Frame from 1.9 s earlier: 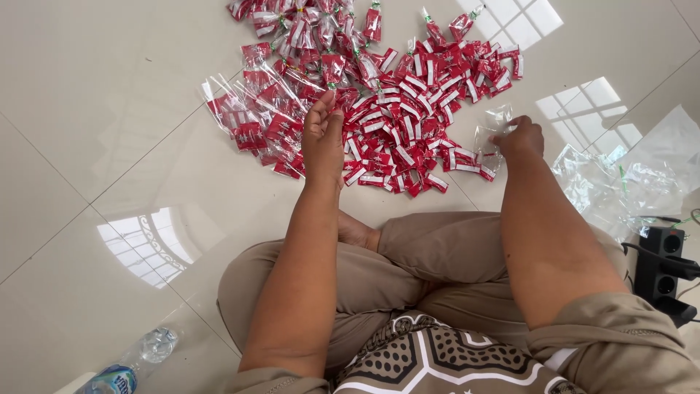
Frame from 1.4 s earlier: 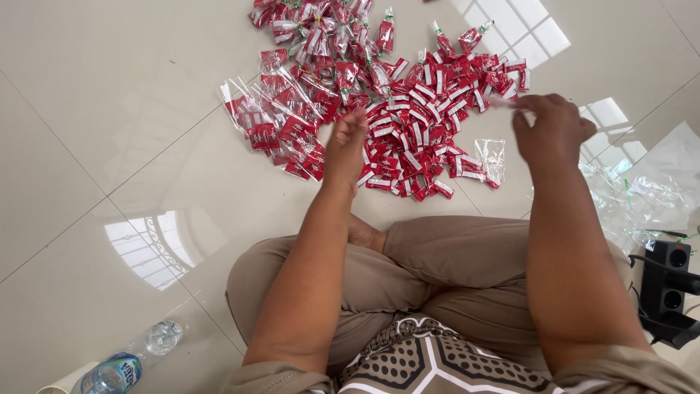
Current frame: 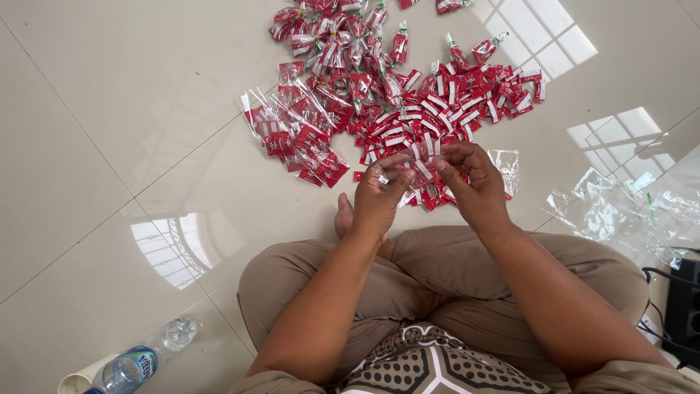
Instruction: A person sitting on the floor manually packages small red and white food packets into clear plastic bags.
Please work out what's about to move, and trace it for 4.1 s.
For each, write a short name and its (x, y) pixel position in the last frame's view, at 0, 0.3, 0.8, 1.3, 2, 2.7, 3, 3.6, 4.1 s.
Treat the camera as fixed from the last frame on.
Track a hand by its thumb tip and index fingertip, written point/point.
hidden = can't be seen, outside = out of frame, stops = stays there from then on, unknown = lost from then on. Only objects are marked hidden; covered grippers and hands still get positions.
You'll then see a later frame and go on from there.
clear plastic bag: (421, 161) (421, 158) (418, 154) (397, 172) (400, 175) (373, 157) (375, 156) (372, 159) (382, 161)
red and white food packet: hidden hidden hidden hidden hidden hidden (450, 162) (421, 179) (391, 167)
left hand: (411, 174)/(402, 157) (408, 169)/(400, 152) (412, 166)/(386, 139) (363, 146)/(375, 127) (367, 148)/(378, 134) (341, 134)/(347, 122) (343, 134)/(350, 122) (336, 137)/(350, 126) (347, 137)/(361, 123)
right hand: (437, 164)/(441, 151) (434, 163)/(437, 153) (436, 164)/(429, 155) (428, 199)/(402, 160) (415, 211)/(382, 179) (456, 184)/(452, 180) (446, 181)/(453, 176) (420, 184)/(420, 180) (403, 185)/(397, 177)

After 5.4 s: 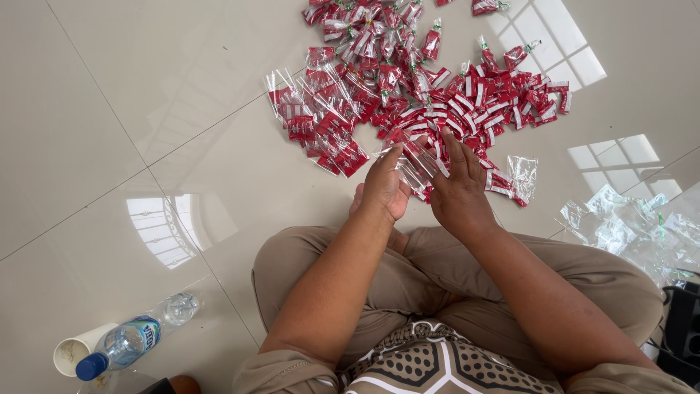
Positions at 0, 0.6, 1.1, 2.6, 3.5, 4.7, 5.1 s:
clear plastic bag: (413, 160) (401, 142) (401, 145) (416, 155) (405, 148) (410, 152) (419, 161)
red and white food packet: (398, 140) (389, 129) (390, 131) (402, 136) (392, 136) (398, 139) (397, 140)
red and white food packet: hidden hidden (466, 168) (407, 153) (398, 148) (404, 151) hidden
red and white food packet: hidden hidden hidden hidden hidden (481, 146) (435, 163)
left hand: (399, 143)/(400, 141) (378, 130)/(389, 127) (378, 139)/(388, 134) (382, 132)/(408, 127) (373, 137)/(398, 129) (385, 138)/(407, 131) (411, 149)/(419, 149)
right hand: (443, 185)/(421, 161) (481, 174)/(472, 170) (463, 179)/(469, 175) (442, 173)/(419, 163) (470, 163)/(440, 147) (480, 152)/(487, 147) (436, 172)/(430, 171)

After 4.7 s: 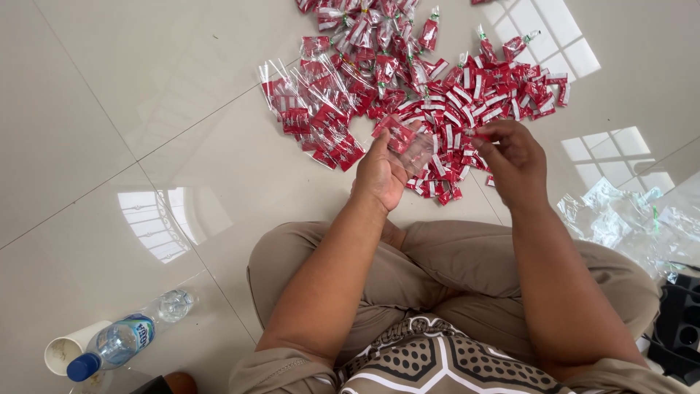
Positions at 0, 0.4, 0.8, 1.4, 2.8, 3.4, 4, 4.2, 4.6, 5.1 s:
clear plastic bag: (404, 142) (413, 151) (405, 143) (408, 144) (404, 142) (384, 131) (402, 133) (405, 132) (398, 130) (408, 139)
red and white food packet: (392, 129) (391, 130) (390, 131) (392, 134) (389, 128) (373, 123) (388, 125) (391, 123) (382, 115) (394, 125)
red and white food packet: (398, 141) hidden hidden hidden hidden (381, 132) (394, 136) (397, 136) (387, 127) (399, 134)
red and white food packet: (476, 135) (429, 153) (431, 147) (426, 147) (468, 136) (452, 140) (421, 153) (419, 152) (403, 150) (406, 144)
left hand: (378, 128)/(400, 120) (405, 139)/(413, 139) (403, 132)/(401, 123) (401, 145)/(399, 133) (399, 137)/(398, 130) (356, 123)/(371, 106) (369, 124)/(390, 113) (370, 119)/(394, 107) (354, 114)/(385, 100) (368, 114)/(404, 109)
right hand: (475, 141)/(482, 136) (430, 162)/(425, 162) (435, 152)/(433, 148) (422, 156)/(426, 160) (467, 142)/(462, 129) (462, 136)/(463, 134) (431, 149)/(435, 152) (429, 147)/(436, 148) (434, 167)/(408, 151) (429, 168)/(405, 156)

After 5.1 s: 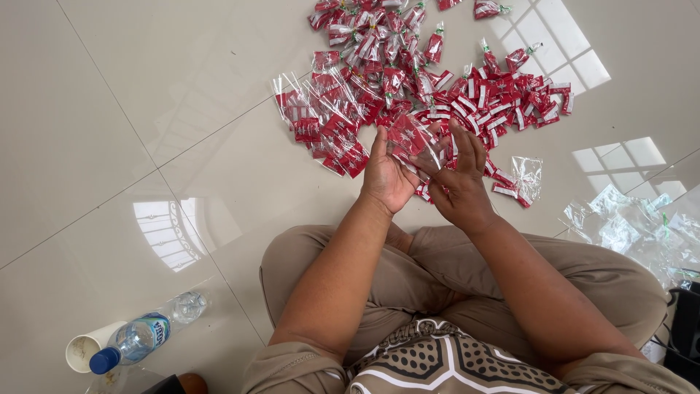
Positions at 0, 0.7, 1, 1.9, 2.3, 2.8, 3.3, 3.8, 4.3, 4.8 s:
left hand: (376, 121)/(412, 116) (377, 129)/(415, 125) (367, 123)/(410, 117) (374, 131)/(396, 119) (382, 130)/(402, 121) (395, 134)/(414, 130) (400, 138)/(405, 137) (404, 141)/(408, 138) (406, 142)/(405, 136) (405, 145)/(400, 133)
right hand: (436, 174)/(413, 161) (435, 178)/(411, 155) (428, 186)/(405, 158) (434, 181)/(407, 160) (444, 171)/(415, 147) (444, 173)/(414, 153) (445, 169)/(415, 150) (447, 169)/(420, 150) stops

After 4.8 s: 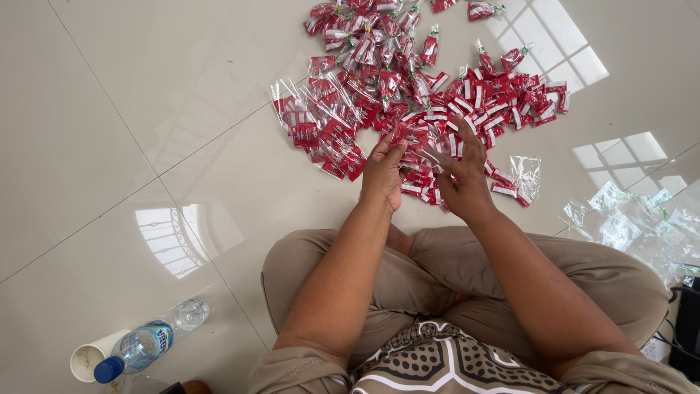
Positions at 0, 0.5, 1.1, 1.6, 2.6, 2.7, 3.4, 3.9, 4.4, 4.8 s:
clear plastic bag: (420, 146) (419, 143) (424, 150) (425, 153) (426, 153) (423, 148) (427, 164) (412, 176) (421, 170) (391, 145)
left hand: (402, 145)/(397, 133) (398, 145)/(390, 131) (412, 147)/(406, 139) (420, 150)/(412, 141) (422, 154)/(415, 142) (415, 150)/(406, 140) (425, 167)/(424, 161) (400, 179)/(401, 174) (404, 177)/(405, 173) (389, 161)/(386, 159)
right hand: (448, 170)/(421, 149) (447, 175)/(420, 154) (440, 154)/(440, 142) (441, 155)/(442, 148) (439, 154)/(443, 144) (440, 158)/(443, 148) (438, 180)/(437, 172) (422, 182)/(421, 176) (427, 169)/(424, 163) (458, 163)/(455, 152)

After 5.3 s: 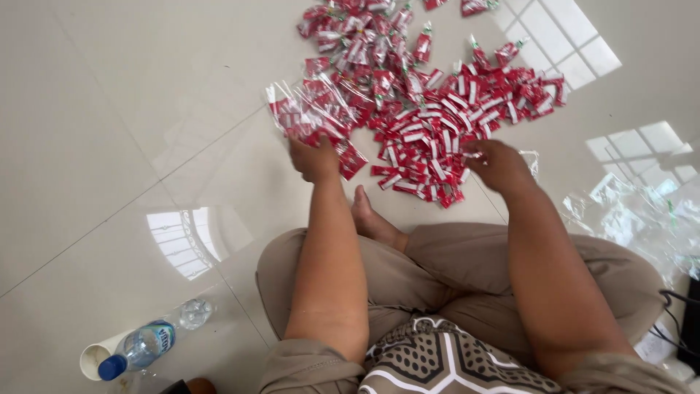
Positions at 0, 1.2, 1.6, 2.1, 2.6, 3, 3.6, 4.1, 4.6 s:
clear plastic bag: (315, 127) (333, 134) stops
clear plastic bag: (528, 166) (453, 137) (440, 140) (445, 146) (437, 131) (433, 128) (436, 130) (450, 135) (409, 128)
left hand: (321, 137)/(292, 133) (449, 161)/(444, 146) (436, 152)/(438, 150) (429, 152)/(431, 149) (434, 151)/(435, 148) (437, 152)/(437, 151) (439, 155)/(439, 153) (414, 129)/(408, 131) (389, 122)/(390, 121)
right hand: (468, 165)/(469, 152) (458, 137)/(461, 121) (445, 140)/(447, 139) (506, 108)/(498, 115) (440, 138)/(440, 135) (452, 131)/(447, 138) (459, 129)/(453, 135) (471, 122)/(469, 131) (479, 117)/(473, 123)

